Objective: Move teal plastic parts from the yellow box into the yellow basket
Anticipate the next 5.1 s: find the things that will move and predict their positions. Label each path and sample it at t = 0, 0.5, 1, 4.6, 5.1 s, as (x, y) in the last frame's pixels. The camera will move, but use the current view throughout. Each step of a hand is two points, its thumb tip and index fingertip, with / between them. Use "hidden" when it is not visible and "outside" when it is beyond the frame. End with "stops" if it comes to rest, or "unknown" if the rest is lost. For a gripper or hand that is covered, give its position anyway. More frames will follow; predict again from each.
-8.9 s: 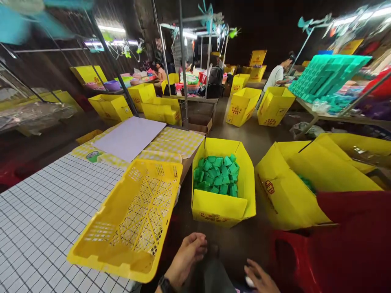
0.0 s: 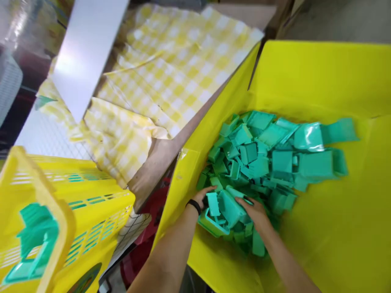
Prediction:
bunch of teal plastic parts: (226, 210) (160, 239) hidden hidden hidden

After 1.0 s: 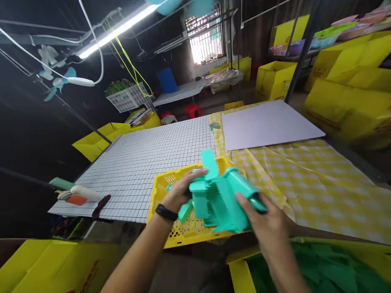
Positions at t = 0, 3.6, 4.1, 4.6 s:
bunch of teal plastic parts: hidden outside (318, 262) (203, 201)
left hand: (212, 171)/(209, 177) outside (282, 210)/(287, 215) (188, 180)/(183, 185)

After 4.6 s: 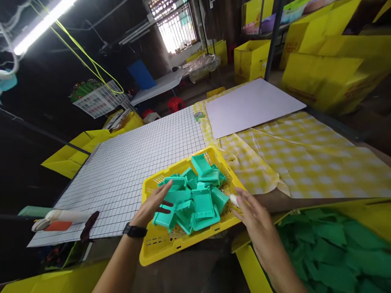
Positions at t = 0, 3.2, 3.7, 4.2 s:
bunch of teal plastic parts: hidden (265, 250) (321, 289) (266, 231)
left hand: (177, 181)/(174, 186) (274, 244)/(271, 244) (338, 289)/(321, 271) (263, 240)/(238, 197)
right hand: (242, 205)/(240, 199) (270, 248)/(266, 249) (329, 289)/(316, 284) (258, 234)/(264, 206)

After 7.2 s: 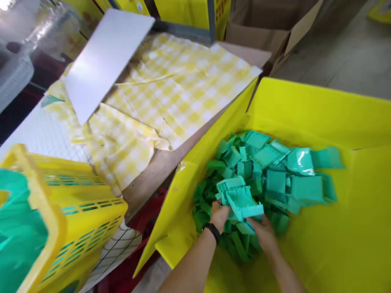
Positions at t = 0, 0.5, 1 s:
bunch of teal plastic parts: (240, 201) (258, 205) hidden
right hand: (244, 212)/(246, 202) (182, 219)/(191, 194) outside

